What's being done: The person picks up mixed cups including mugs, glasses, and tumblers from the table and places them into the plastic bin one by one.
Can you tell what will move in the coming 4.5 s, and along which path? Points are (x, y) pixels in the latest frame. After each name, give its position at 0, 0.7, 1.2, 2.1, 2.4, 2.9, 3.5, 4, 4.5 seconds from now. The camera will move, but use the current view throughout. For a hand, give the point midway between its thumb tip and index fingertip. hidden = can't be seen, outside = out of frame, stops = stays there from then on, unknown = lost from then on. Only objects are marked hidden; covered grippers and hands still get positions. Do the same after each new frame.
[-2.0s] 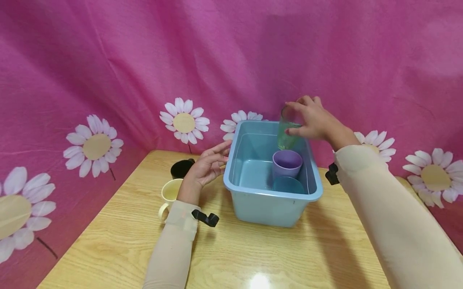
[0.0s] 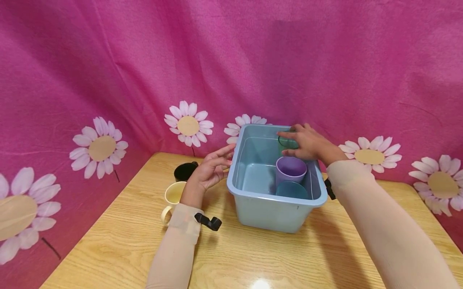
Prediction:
right hand: (281, 144) (279, 146) (280, 146) (279, 148) (278, 148) (277, 148) (279, 144) (284, 142) (295, 140)

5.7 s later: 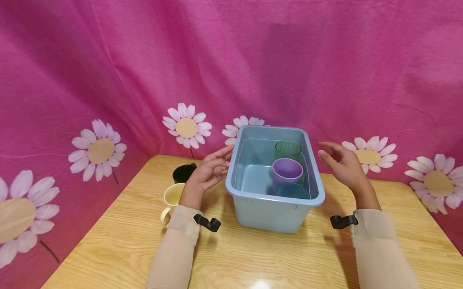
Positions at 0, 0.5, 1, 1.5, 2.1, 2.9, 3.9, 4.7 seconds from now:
left hand: (233, 153) (233, 153) (234, 153) (234, 153) (227, 148) (224, 143) (223, 165) (210, 184)
right hand: (318, 149) (318, 153) (315, 157) (312, 159) stops

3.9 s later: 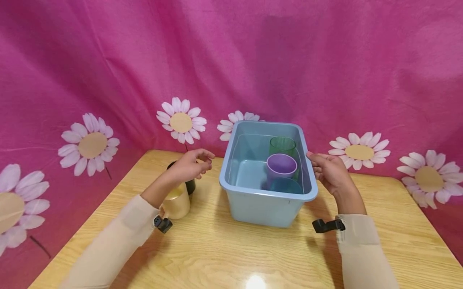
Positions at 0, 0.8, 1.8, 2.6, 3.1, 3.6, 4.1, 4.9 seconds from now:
left hand: (217, 161) (204, 180) (191, 191) (190, 193) (191, 196) stops

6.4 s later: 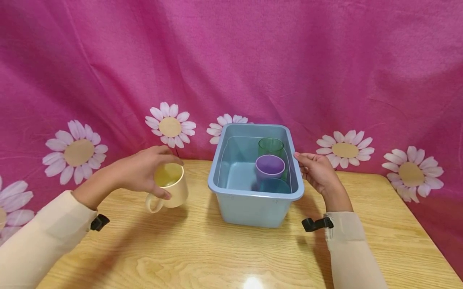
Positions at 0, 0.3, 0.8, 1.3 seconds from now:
pale yellow mug: (171, 185) (171, 176) (174, 163) (185, 154)
left hand: (182, 180) (181, 173) (185, 161) (196, 152)

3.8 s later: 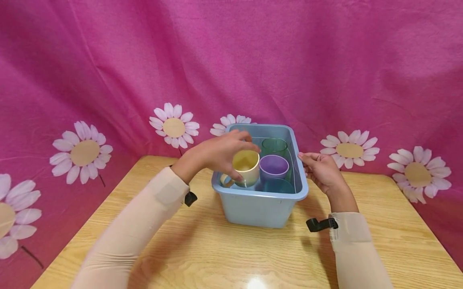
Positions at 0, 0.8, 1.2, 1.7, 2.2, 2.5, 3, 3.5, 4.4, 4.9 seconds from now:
pale yellow mug: (246, 168) (250, 177) (252, 180) (253, 183) (252, 184) (252, 185) (251, 185) stops
left hand: (253, 166) (256, 177) (256, 180) (256, 180) (256, 183) (256, 183) (255, 184) (259, 185) (255, 185) (254, 166)

